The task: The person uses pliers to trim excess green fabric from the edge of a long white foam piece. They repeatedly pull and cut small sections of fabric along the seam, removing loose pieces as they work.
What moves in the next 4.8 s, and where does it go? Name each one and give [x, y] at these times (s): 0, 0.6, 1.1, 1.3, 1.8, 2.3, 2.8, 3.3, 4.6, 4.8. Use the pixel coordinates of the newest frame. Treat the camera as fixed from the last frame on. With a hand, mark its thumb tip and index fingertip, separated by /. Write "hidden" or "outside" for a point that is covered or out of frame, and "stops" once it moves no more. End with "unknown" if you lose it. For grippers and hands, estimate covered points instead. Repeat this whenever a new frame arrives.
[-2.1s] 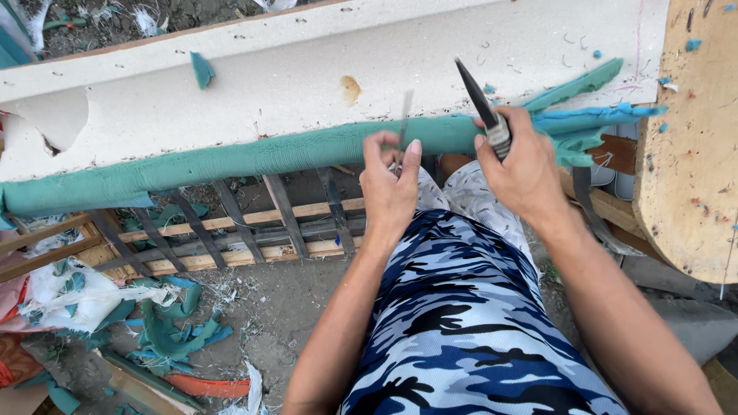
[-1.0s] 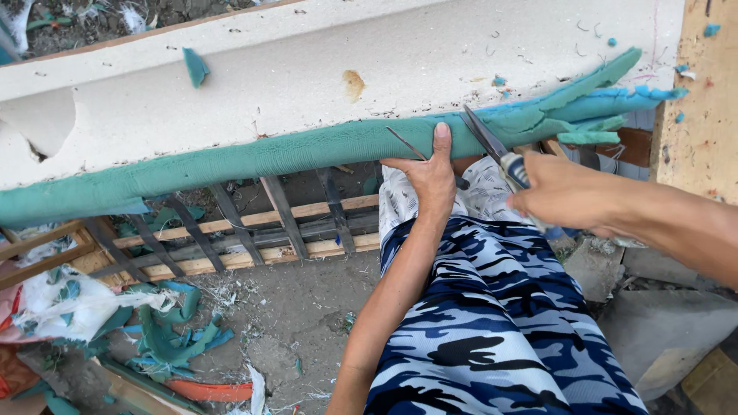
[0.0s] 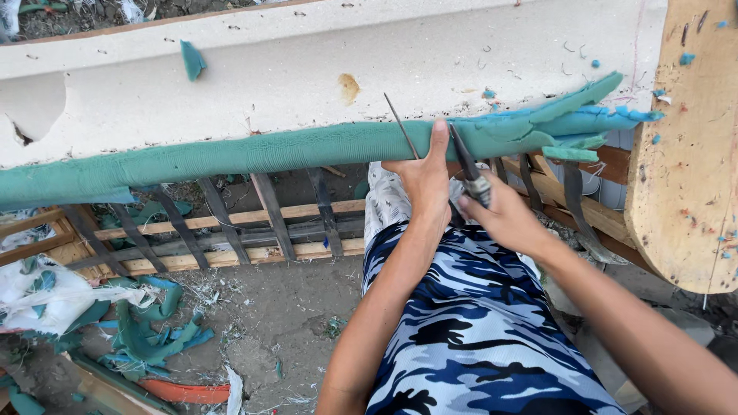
needle-nose pliers with blue-grey handles: [474, 179] [500, 150] [518, 190] [558, 166] [523, 185] [575, 232] [624, 242] [649, 226] [708, 207] [707, 154]
thin screwdriver with dark handle: [414, 152] [413, 160] [449, 161] [443, 161] [461, 188] [506, 196] [548, 225] [569, 215] [609, 184] [607, 154]
long green foam strip with frayed end: [323, 146] [325, 146] [336, 146] [342, 145] [344, 144] [347, 143] [349, 143] [346, 145] [352, 143] [354, 144]
left hand: [441, 126]/[397, 145] [440, 137]/[394, 135] [473, 140]/[433, 137] [474, 142]/[436, 137] [473, 143]/[449, 143] [480, 130]/[466, 139] [469, 134]/[469, 137] [473, 133]/[470, 136] [486, 184]/[498, 154] [496, 181]/[501, 150]
right hand: [446, 195]/[449, 185] [477, 174]/[483, 142] [499, 216]/[487, 179] [550, 202]/[536, 164] [512, 198]/[525, 166] [539, 255]/[540, 222] [600, 272]/[579, 248] [620, 234]/[586, 222] [666, 224]/[644, 180] [683, 180]/[649, 146]

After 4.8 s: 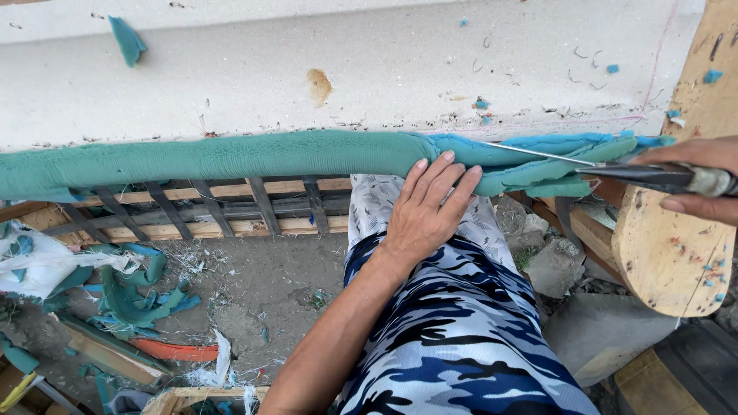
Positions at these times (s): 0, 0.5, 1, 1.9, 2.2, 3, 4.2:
needle-nose pliers with blue-grey handles: [694, 180] [696, 190] [549, 239] [541, 221] [543, 260] [564, 193] [635, 218]
thin screwdriver with dark handle: [594, 166] [591, 194] [507, 216] [499, 196] [502, 229] [504, 176] [570, 216]
long green foam strip with frayed end: [321, 153] [321, 154] [319, 152] [299, 154] [287, 191] [232, 176] [222, 179]
left hand: [472, 196]/[479, 168] [475, 181]/[490, 154] [456, 180]/[475, 158] [449, 178]/[470, 158] [451, 211]/[468, 190] [439, 182]/[452, 170] [441, 180]/[450, 173]
right hand: [665, 203]/[638, 162] [653, 228]/[634, 189] [520, 257]/[523, 222] [502, 233]/[499, 195] [499, 270]/[501, 228] [513, 225]/[514, 180] [599, 263]/[592, 209]

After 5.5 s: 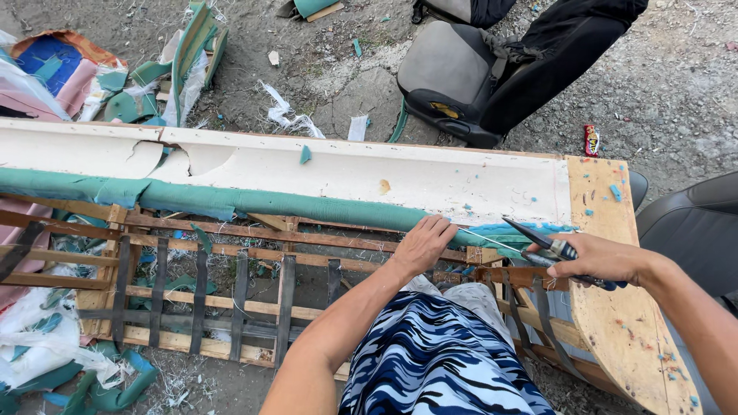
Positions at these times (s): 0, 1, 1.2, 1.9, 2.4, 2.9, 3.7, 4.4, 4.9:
needle-nose pliers with blue-grey handles: [556, 248] [549, 242] [544, 264] [547, 244] [531, 285] [520, 305] [522, 309] [520, 302] [483, 298]
thin screwdriver with dark handle: [521, 254] [515, 251] [511, 266] [513, 252] [502, 282] [492, 280] [492, 295] [489, 290] [467, 286]
long green foam strip with frayed end: [334, 210] [334, 209] [332, 210] [331, 210] [357, 214] [372, 219] stops
left hand: [444, 240]/[455, 226] [446, 236]/[458, 226] [445, 237]/[455, 226] [446, 238]/[455, 226] [439, 256]/[452, 230] [448, 229]/[429, 228] [458, 232]/[428, 231] [454, 236]/[439, 238] [453, 238]/[445, 235]
right hand: [544, 277]/[530, 251] [532, 270]/[522, 251] [528, 289]/[521, 264] [534, 271]/[523, 252] [512, 305]/[507, 283] [509, 314]/[512, 289] [497, 317]/[499, 299] [495, 309]/[493, 296] [454, 293]/[465, 279]

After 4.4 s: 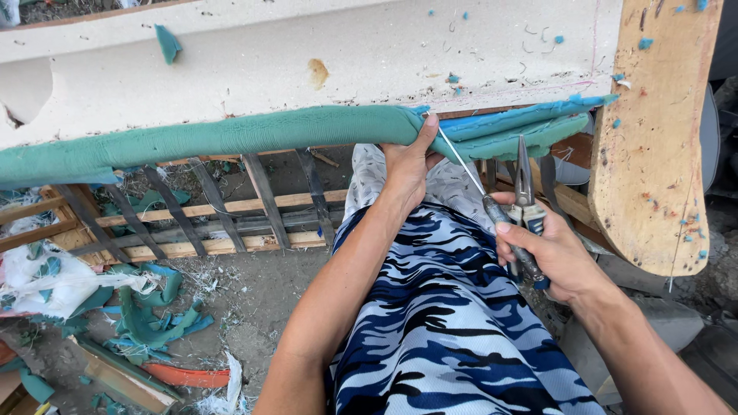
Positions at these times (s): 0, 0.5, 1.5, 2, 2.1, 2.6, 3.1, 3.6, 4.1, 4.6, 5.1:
needle-nose pliers with blue-grey handles: [527, 210] [477, 203] [472, 186] [473, 148] [470, 137] [459, 127] [456, 134] [458, 140] [480, 133] [476, 64] [485, 125]
thin screwdriver with dark handle: [485, 197] [456, 190] [449, 152] [402, 119] [412, 127] [417, 126] [421, 126] [426, 125] [416, 124] [408, 124] [417, 110]
long green foam strip with frayed end: [314, 126] [317, 126] [313, 126] [304, 128] [304, 128] [290, 134] [239, 146] [226, 158] [225, 184] [208, 217] [208, 256]
left hand: [432, 121]/[411, 119] [431, 122]/[420, 114] [452, 137]/[457, 139] [407, 123]/[400, 94] [422, 120]/[415, 86] [413, 130]/[415, 114] [414, 125]/[413, 110] [416, 116]/[409, 83] [415, 113]/[418, 97] [424, 111]/[416, 98] [428, 113]/[422, 90]
right hand: [495, 227]/[491, 199] [441, 205]/[452, 178] [448, 185]/[471, 152] [466, 187]/[454, 149] [466, 173]/[453, 138] [477, 159]/[487, 143] [458, 160]/[474, 139] [443, 151]/[454, 123] [465, 154]/[460, 129] [470, 100]/[470, 70] [468, 139]/[487, 107]

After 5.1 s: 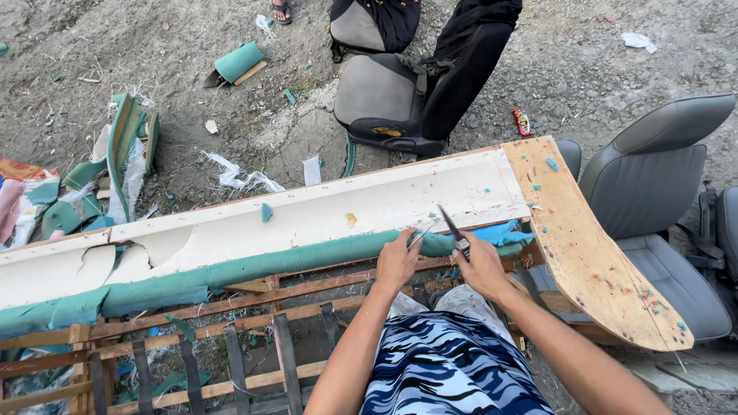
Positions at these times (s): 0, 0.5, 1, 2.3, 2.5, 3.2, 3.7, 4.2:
needle-nose pliers with blue-grey handles: [459, 240] [465, 237] [407, 240] [336, 240] [351, 240] [381, 241] [393, 289] [404, 278]
thin screwdriver with dark handle: [415, 239] [425, 240] [392, 225] [411, 215] [393, 229] [398, 229] [407, 245] [413, 236]
long green foam strip with frayed end: [311, 257] [334, 246] [454, 242] [454, 242] [454, 242] [292, 258] [328, 257] [346, 261]
left hand: [422, 238]/[417, 228] [439, 234]/[427, 228] [397, 211]/[415, 224] [363, 229]/[357, 225] [368, 229]/[356, 213] [386, 233]/[379, 226] [368, 260]/[359, 278] [385, 249]/[361, 259]
right hand: [451, 250]/[457, 230] [455, 250]/[455, 227] [417, 269]/[420, 218] [419, 232]/[421, 232] [404, 247]/[403, 230] [414, 239]/[394, 221] [433, 265]/[410, 242] [443, 252]/[420, 233]

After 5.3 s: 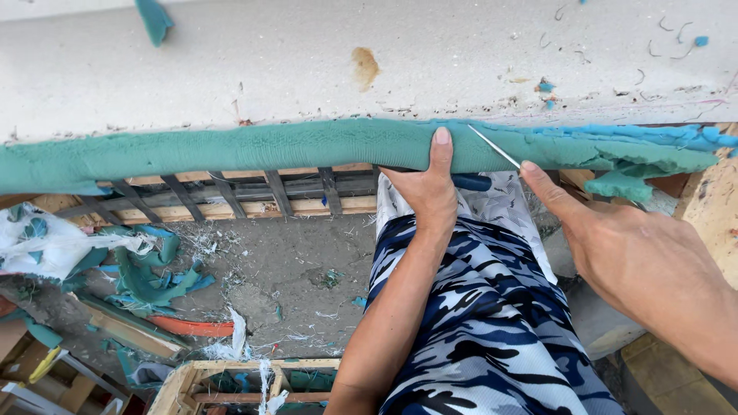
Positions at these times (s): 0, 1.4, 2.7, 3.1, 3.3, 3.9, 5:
needle-nose pliers with blue-grey handles: [461, 180] [464, 172] [475, 175] stops
thin screwdriver with dark handle: [515, 164] [487, 163] [517, 169] [508, 158] [499, 155] [504, 152] [496, 152]
left hand: [445, 134]/[390, 128] [441, 129]/[404, 117] [465, 138]/[383, 129] [467, 138]/[395, 125] [468, 138]/[398, 124] [468, 140]/[411, 120] [468, 139]/[429, 123]
right hand: [578, 232]/[542, 169] [497, 194]/[491, 149] [547, 229]/[532, 176] [537, 224]/[525, 167] [495, 182]/[493, 145] [539, 203]/[514, 155] [506, 183]/[497, 134]

